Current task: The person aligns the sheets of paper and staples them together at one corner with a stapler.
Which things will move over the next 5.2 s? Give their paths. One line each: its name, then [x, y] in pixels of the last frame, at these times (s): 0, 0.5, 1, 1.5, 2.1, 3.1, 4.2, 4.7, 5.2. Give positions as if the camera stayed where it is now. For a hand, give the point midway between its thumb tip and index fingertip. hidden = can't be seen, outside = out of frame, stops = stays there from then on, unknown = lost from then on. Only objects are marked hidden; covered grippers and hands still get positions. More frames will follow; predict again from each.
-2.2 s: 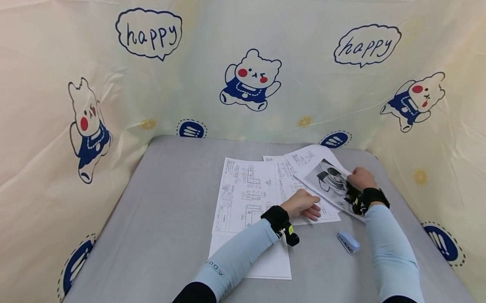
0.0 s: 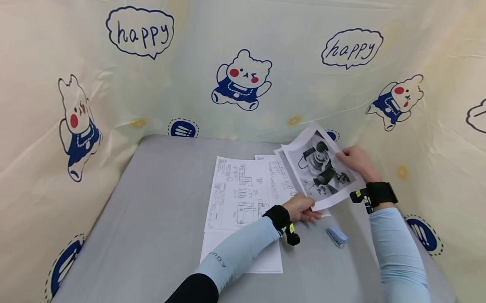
printed photo sheet: [322, 168] [316, 148] [283, 148] [252, 171] [242, 194] [240, 199] stops
left hand: [310, 208] [288, 179] [248, 179] [212, 210] [197, 233] [187, 237] [235, 165] [236, 150] [242, 155]
right hand: [330, 156] [333, 149] [301, 148] [274, 178] [263, 199] [261, 207] [291, 166] [297, 172] [290, 172]

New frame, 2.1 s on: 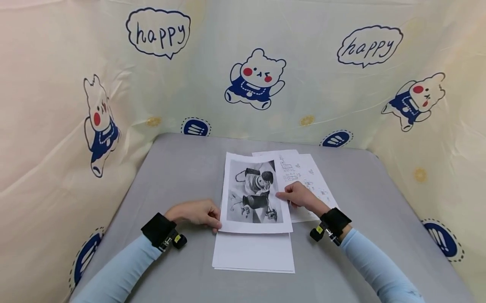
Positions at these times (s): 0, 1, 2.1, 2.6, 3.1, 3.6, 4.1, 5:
technical drawing sheet: [286, 177] [286, 177] [286, 177] [286, 177] [286, 177] [291, 177] [291, 177] [303, 159]
left hand: [211, 230] [201, 234] [248, 164] [248, 149] [254, 154] [252, 154] [249, 152] [259, 134]
right hand: [275, 198] [273, 206] [303, 166] [309, 172] [302, 172] [302, 178] [302, 178] [320, 151]

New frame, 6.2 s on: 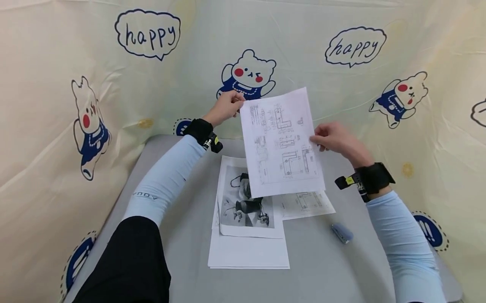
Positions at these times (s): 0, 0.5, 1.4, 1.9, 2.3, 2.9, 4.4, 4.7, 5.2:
technical drawing sheet: [281, 143] [263, 165] [250, 197] [249, 197] [249, 198] stops
technical drawing sheet: [304, 202] [304, 202] [304, 202] [304, 202] [304, 202] [304, 202] [304, 202] [296, 177] [296, 175]
left hand: [236, 101] [225, 120] [217, 158] [214, 161] [216, 164] [231, 150] [257, 152] [254, 157] [255, 156]
right hand: [305, 139] [286, 165] [269, 197] [267, 199] [268, 201] [283, 179] [310, 182] [307, 186] [311, 177]

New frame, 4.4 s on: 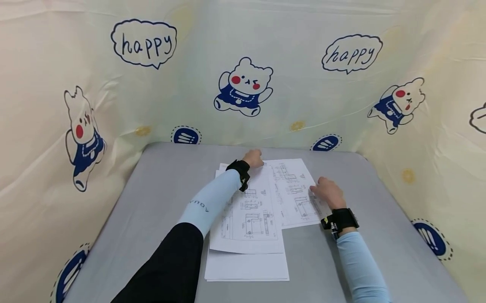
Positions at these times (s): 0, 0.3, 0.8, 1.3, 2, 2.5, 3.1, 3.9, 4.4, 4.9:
technical drawing sheet: [291, 192] [291, 188] [292, 184] [304, 169] [313, 153] [284, 171] [249, 197] [245, 207] stops
stack of paper sheets: [248, 263] [248, 263] [248, 263] [248, 263] [248, 263] [248, 263] [248, 263] [248, 263] [248, 263] [244, 221]
left hand: [255, 158] [252, 163] [253, 162] [258, 153] [261, 130] [241, 133] [218, 156] [217, 169] [207, 172] [205, 187]
right hand: [309, 189] [306, 192] [310, 183] [320, 159] [332, 143] [302, 165] [270, 197] [265, 208] [272, 194] [270, 185]

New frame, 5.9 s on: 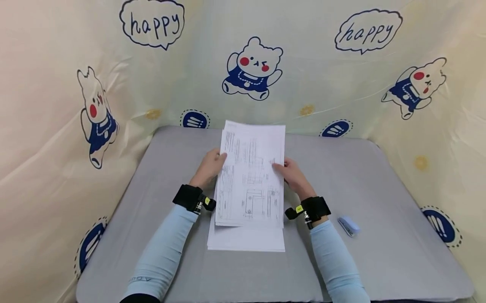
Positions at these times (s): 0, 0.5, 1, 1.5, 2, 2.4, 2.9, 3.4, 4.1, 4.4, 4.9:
technical drawing sheet: [251, 175] [264, 124] [257, 151] [257, 151] [247, 169] [242, 192] [238, 212] [237, 216] [237, 216] stops
stack of paper sheets: [250, 185] [264, 119] [257, 151] [257, 151] [248, 169] [242, 192] [238, 212] [237, 216] [236, 216] [236, 216] [237, 220]
small blue stapler: [349, 226] [349, 226] [349, 226] [349, 226] [349, 226] [349, 226] [349, 226] [349, 226] [350, 226] [340, 213] [288, 180]
left hand: [220, 153] [217, 114] [223, 128] [231, 126] [227, 121] [226, 151] [230, 172] stops
right hand: [265, 161] [287, 119] [281, 134] [278, 130] [280, 131] [274, 155] [271, 183] [274, 188] [333, 219] [325, 202] [280, 172]

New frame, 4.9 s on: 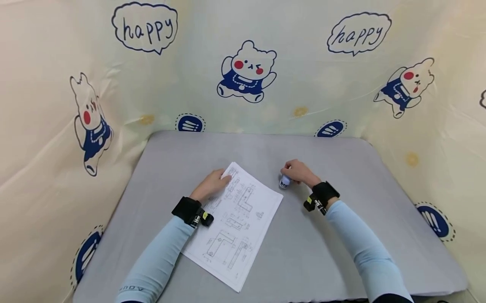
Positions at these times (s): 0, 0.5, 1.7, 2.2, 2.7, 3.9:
right hand: [277, 174] [273, 168] [270, 173] [269, 174] [270, 166] [268, 171]

